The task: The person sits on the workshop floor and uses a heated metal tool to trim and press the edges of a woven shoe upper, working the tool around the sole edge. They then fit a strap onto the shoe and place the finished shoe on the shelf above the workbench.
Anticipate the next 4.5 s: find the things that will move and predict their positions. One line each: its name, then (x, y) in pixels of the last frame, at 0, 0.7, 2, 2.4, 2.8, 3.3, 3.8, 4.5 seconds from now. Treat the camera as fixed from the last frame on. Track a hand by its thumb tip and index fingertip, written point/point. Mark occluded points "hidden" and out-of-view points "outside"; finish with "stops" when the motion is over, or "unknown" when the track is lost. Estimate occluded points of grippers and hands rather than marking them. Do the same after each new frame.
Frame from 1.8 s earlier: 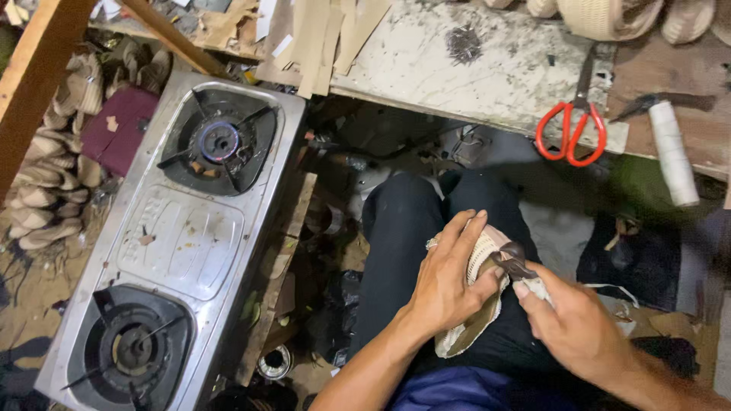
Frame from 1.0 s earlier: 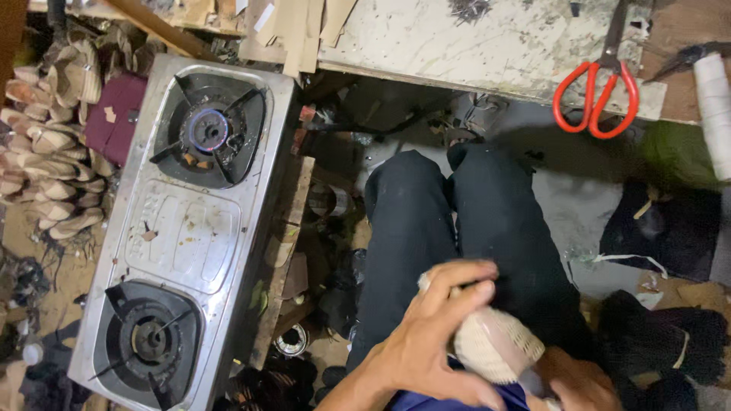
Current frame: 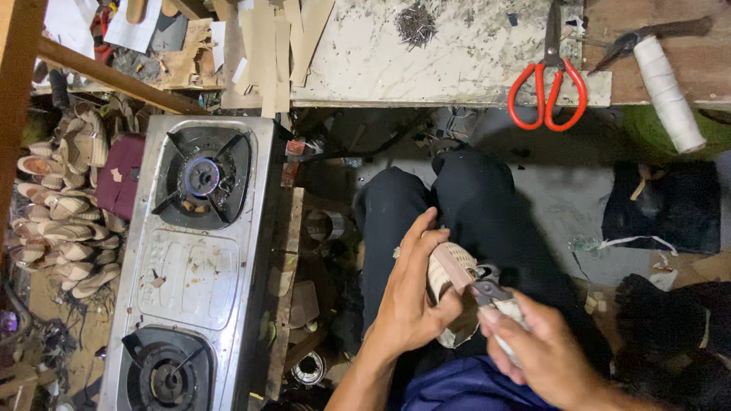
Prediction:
cream woven shoe on a last: (453, 285) (494, 251) (494, 298) (500, 261) (481, 244) (194, 138) (140, 120) (430, 201)
metal pincers with white-wrapped handles: (499, 305) (535, 277) (582, 320) (591, 268) (558, 271) (530, 232) (521, 247) (504, 272)
left hand: (450, 290)/(443, 231) (501, 281)/(484, 208) (476, 292)/(485, 261) (472, 301)/(460, 246) (463, 292)/(440, 232) (235, 181)/(157, 168) (174, 169)/(95, 131) (403, 231)/(401, 201)
right hand: (491, 314)/(483, 320) (557, 307)/(536, 259) (586, 327)/(578, 299) (579, 281)/(573, 266) (517, 269)/(519, 258) (502, 241)/(504, 235) unknown

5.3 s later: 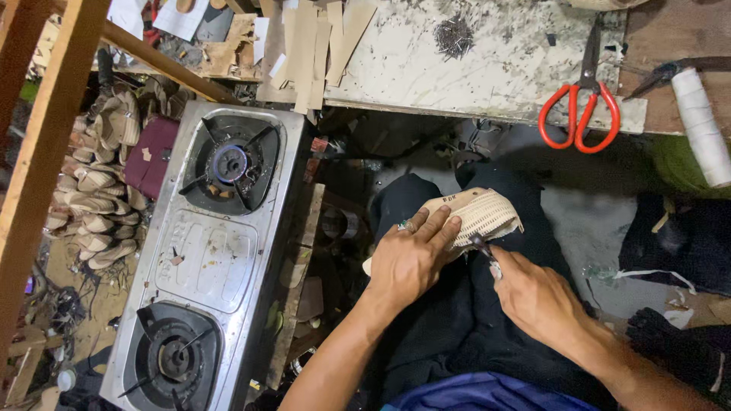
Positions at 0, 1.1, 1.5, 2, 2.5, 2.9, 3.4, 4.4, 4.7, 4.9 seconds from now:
metal pincers with white-wrapped handles: (488, 257) (523, 253) (500, 284) (466, 295) (460, 281) (462, 296) (456, 289) (480, 284) (474, 277) (489, 282)
left hand: (448, 252)/(454, 219) (469, 236)/(474, 192) (417, 239)/(422, 215) (429, 269)/(427, 236) (427, 256)/(433, 230) (420, 270)/(436, 241) (414, 279)/(435, 244) (436, 272)/(449, 233) (446, 249)/(447, 224) (441, 249)/(446, 219)
right hand: (497, 278)/(493, 246) (510, 264)/(519, 254) (494, 287)/(489, 291) (466, 304)/(454, 283) (470, 297)/(464, 270) (460, 305)/(446, 295) (466, 306)/(453, 267) (481, 303)/(472, 283) (481, 294)/(483, 274) (484, 291)/(485, 273)

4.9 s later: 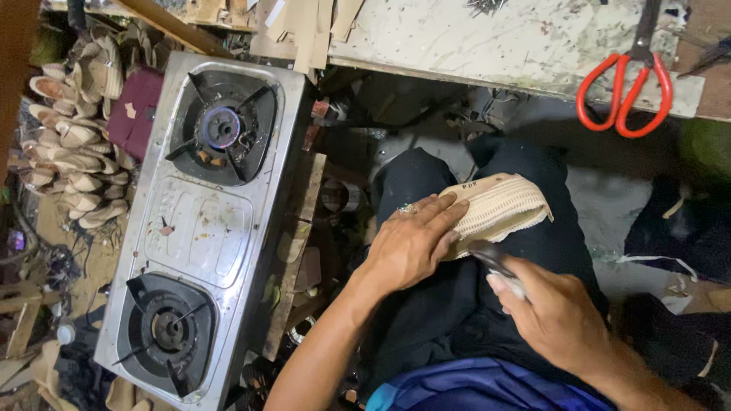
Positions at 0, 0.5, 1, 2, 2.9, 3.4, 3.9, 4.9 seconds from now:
cream woven shoe on a last: (484, 213) (486, 211) (487, 211) (492, 203) (459, 196) (456, 198) (456, 189) (475, 187)
metal pincers with white-wrapped handles: (501, 274) (496, 245) (467, 255) (496, 291) (446, 269) (455, 276) (448, 270) (488, 253)
left hand: (452, 236)/(461, 204) (445, 241)/(461, 196) (437, 254)/(462, 193) (509, 178)/(496, 123) (407, 233)/(414, 215) (414, 250)/(416, 220) (403, 234)/(410, 205) (436, 236)/(447, 203)
right hand: (495, 283)/(498, 264) (494, 267)/(503, 260) (469, 272)/(479, 264) (489, 303)/(481, 289) (445, 274)/(431, 270) (446, 273)/(435, 273) (451, 277)/(446, 252) (486, 259)/(482, 252)

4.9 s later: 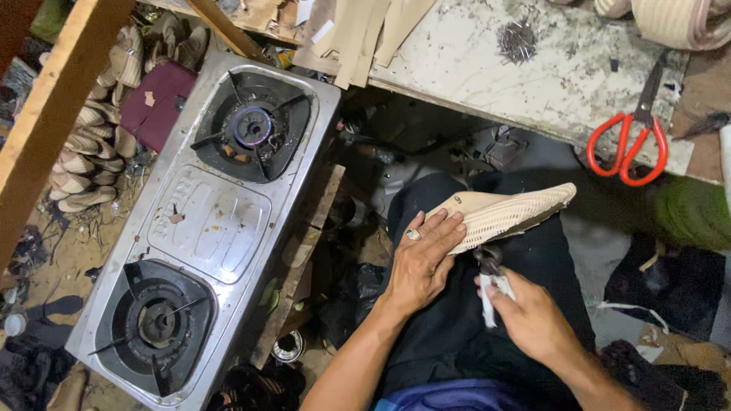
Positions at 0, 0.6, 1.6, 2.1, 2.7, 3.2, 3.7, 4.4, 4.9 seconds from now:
cream woven shoe on a last: (491, 217) (488, 223) (506, 223) (506, 220) (510, 223) (513, 223) (518, 228) (528, 224) (530, 229)
metal pincers with white-wrapped handles: (492, 281) (491, 278) (523, 277) (523, 264) (517, 280) (540, 263) (542, 265) (548, 247) (602, 286)
left hand: (449, 259)/(464, 228) (449, 264)/(465, 237) (472, 262)/(497, 225) (472, 253)/(492, 219) (504, 242)/(517, 203) (496, 248)/(516, 208) (529, 239)/(536, 205) (516, 232)/(529, 195) (513, 239)/(528, 195)
right hand: (491, 286)/(486, 279) (492, 296)/(494, 259) (519, 286)/(513, 268) (525, 283)/(525, 246) (512, 284)/(506, 271) (532, 274)/(530, 249) (544, 285)/(546, 258) (548, 261)/(555, 259) (567, 263)/(566, 254)

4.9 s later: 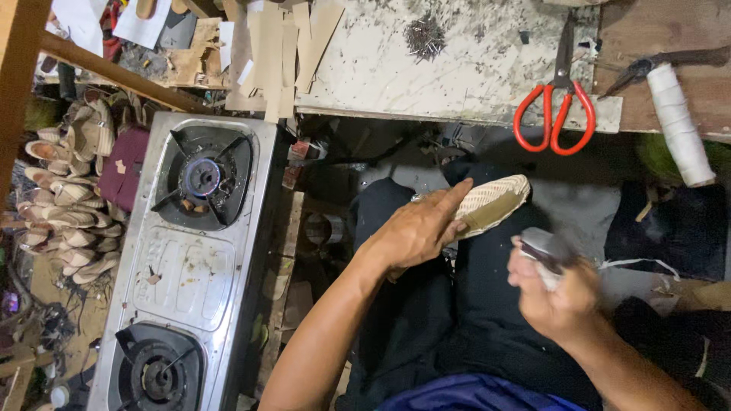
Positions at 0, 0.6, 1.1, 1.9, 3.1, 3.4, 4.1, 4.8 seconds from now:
cream woven shoe on a last: (474, 212) (443, 206) (450, 214) (443, 208) (466, 254) (385, 241) (149, 172) (310, 233)
metal pincers with white-wrapped handles: (545, 258) (489, 216) (448, 276) (459, 272) (547, 262) (490, 276) (481, 277) (475, 268)
left hand: (460, 226)/(465, 179) (394, 243)/(392, 213) (402, 269)/(406, 240) (392, 254)/(395, 245) (337, 266)/(334, 208) (380, 290)/(403, 227) (189, 201)/(140, 188) (301, 272)/(292, 218)
right hand: (506, 242)/(508, 232) (483, 238)/(489, 240) (453, 294)/(446, 272) (445, 272)/(452, 260) (529, 281)/(513, 270) (476, 298)/(473, 274) (470, 290)/(470, 274) (457, 285)/(460, 270)

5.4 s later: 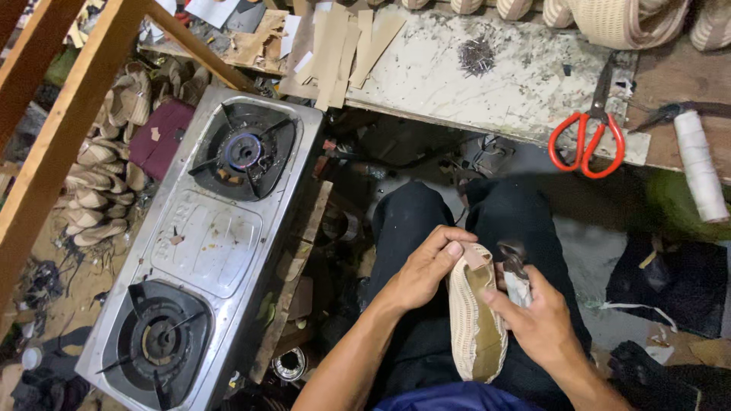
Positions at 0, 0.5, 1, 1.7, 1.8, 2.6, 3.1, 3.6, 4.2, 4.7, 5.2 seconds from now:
cream woven shoe on a last: (477, 314) (485, 323) (477, 325) (476, 322) (477, 322) (488, 317) (492, 317) (490, 316) (496, 321) (488, 324) (488, 325)
metal pincers with white-wrapped handles: (515, 277) (533, 305) (519, 316) (588, 364) (589, 385) (520, 283) (545, 305) (533, 289) (545, 295) (530, 307) (527, 311)
left hand: (457, 245)/(472, 240) (489, 264)/(498, 259) (486, 276)/(486, 268) (470, 262)/(474, 259) (471, 261)/(477, 255) (502, 296)/(505, 232) (508, 290)/(512, 238) (505, 289)/(512, 234) (519, 290)/(525, 239) (493, 281)/(507, 254) (497, 272)/(503, 259)
right hand: (490, 295)/(502, 277) (531, 326)/(523, 291) (527, 341)/(522, 317) (522, 340)/(520, 319) (506, 326)/(512, 309) (563, 316)/(527, 266) (537, 320)/(536, 291) (561, 322)/(538, 269) (557, 327)/(550, 273) (527, 324)/(529, 283) (523, 326)/(519, 289)

